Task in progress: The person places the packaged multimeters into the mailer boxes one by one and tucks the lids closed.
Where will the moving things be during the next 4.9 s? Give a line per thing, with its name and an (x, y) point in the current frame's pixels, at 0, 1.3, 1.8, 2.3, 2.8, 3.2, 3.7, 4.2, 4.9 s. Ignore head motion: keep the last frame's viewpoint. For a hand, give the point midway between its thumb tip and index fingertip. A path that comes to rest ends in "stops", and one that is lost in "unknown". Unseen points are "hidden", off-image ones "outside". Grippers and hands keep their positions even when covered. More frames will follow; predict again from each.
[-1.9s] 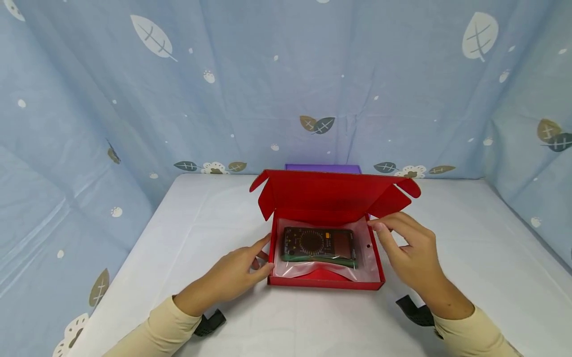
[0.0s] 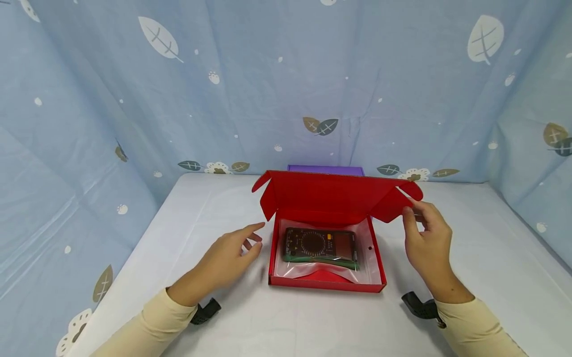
left hand: (260, 236) (268, 209) (269, 208) (271, 208) stops
right hand: (407, 204) (402, 205) (399, 205) (396, 207) (394, 208) stops

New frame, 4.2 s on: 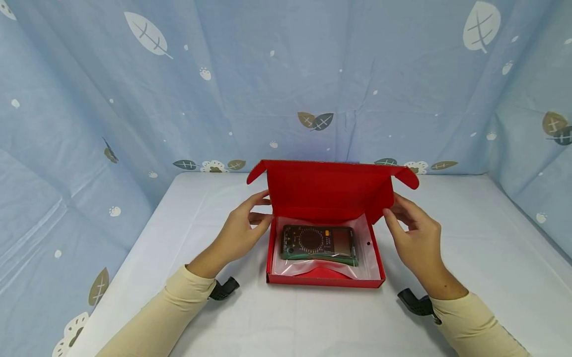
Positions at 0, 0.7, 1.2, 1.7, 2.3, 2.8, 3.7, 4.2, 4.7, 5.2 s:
red cardboard mailer box: (325, 233) (325, 233) (325, 233) (326, 234) (325, 236) (325, 238) (325, 242) stops

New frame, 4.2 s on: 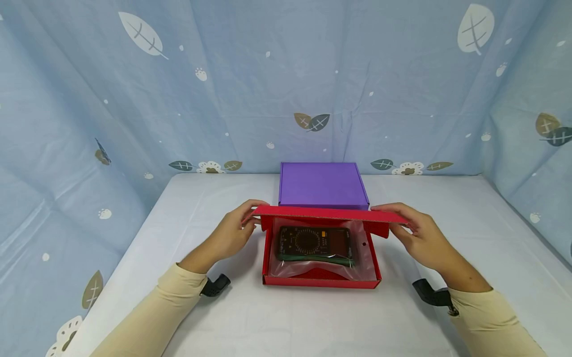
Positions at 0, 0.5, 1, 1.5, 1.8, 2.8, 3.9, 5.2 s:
left hand: (259, 215) (262, 215) (261, 214) (260, 215) (263, 216) (269, 224) (271, 231) (272, 235)
right hand: (382, 218) (380, 219) (379, 222) (378, 224) (376, 224) (370, 233) (368, 240) (364, 244)

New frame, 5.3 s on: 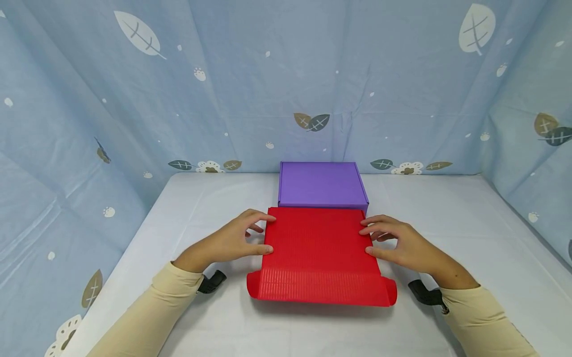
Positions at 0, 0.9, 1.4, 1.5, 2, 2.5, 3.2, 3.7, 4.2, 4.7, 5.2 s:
left hand: (271, 236) (273, 239) (272, 243) (271, 248) (270, 267) (270, 284) stops
right hand: (363, 245) (361, 248) (361, 248) (360, 248) (361, 248) (361, 249) (361, 248) (361, 248) (362, 278) (369, 295) (369, 295)

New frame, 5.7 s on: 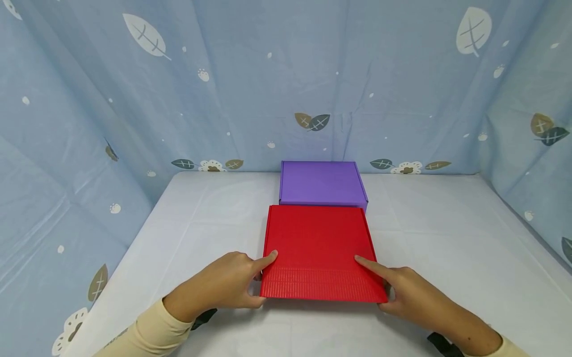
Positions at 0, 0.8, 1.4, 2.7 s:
left hand: (268, 281) (269, 284) (270, 278) (273, 268)
right hand: (366, 288) (362, 289) (363, 285) (362, 270)

